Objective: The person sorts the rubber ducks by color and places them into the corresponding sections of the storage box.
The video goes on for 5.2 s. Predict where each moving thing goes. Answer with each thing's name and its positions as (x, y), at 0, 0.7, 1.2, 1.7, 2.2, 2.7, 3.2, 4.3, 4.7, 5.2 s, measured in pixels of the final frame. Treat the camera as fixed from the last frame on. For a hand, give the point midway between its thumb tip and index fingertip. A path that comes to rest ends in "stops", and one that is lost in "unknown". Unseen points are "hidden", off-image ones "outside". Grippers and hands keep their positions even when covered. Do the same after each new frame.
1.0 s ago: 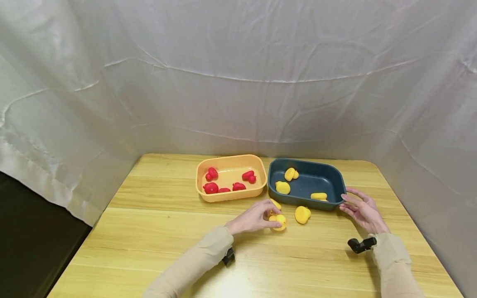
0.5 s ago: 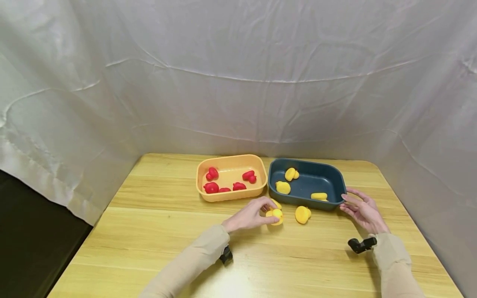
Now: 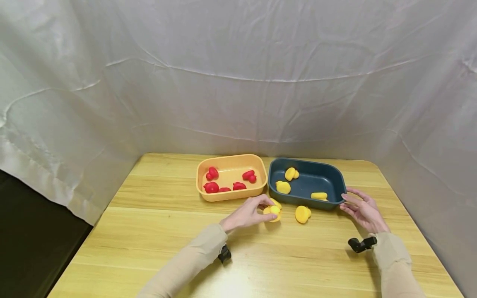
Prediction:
yellow rubber duck: (273, 213) (280, 204) (284, 196) (289, 190) (295, 185) (298, 184) (300, 183) (301, 195) stops
left hand: (277, 212) (283, 204) (288, 195) (292, 188) (298, 183) (302, 181) (304, 181) (301, 204) (301, 213) (305, 214)

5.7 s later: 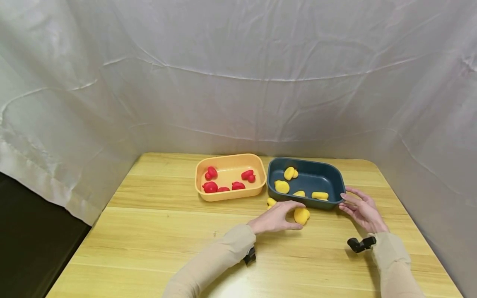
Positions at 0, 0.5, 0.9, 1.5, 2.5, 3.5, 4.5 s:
yellow rubber duck: (301, 216) (299, 222) (299, 224) (297, 226) (297, 224) (299, 203) (306, 182)
left hand: (305, 217) (304, 221) (302, 223) (299, 224) (300, 222) (302, 202) (307, 181)

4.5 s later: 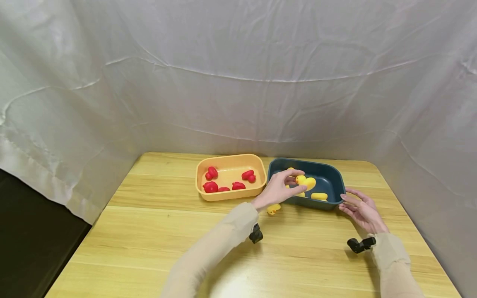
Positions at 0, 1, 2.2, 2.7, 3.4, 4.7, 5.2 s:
left hand: (307, 181) (306, 172) (302, 171) (290, 185) (275, 205) (274, 207) (274, 209)

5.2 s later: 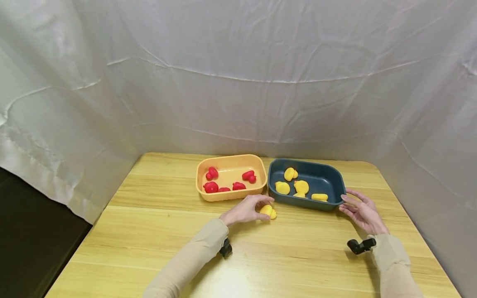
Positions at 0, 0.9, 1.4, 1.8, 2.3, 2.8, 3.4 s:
yellow rubber duck: (268, 212) (270, 209) (272, 207) (275, 202) (283, 196) (294, 191) (304, 185)
left hand: (274, 210) (274, 208) (275, 207) (278, 202) (286, 196) (297, 190) (307, 184)

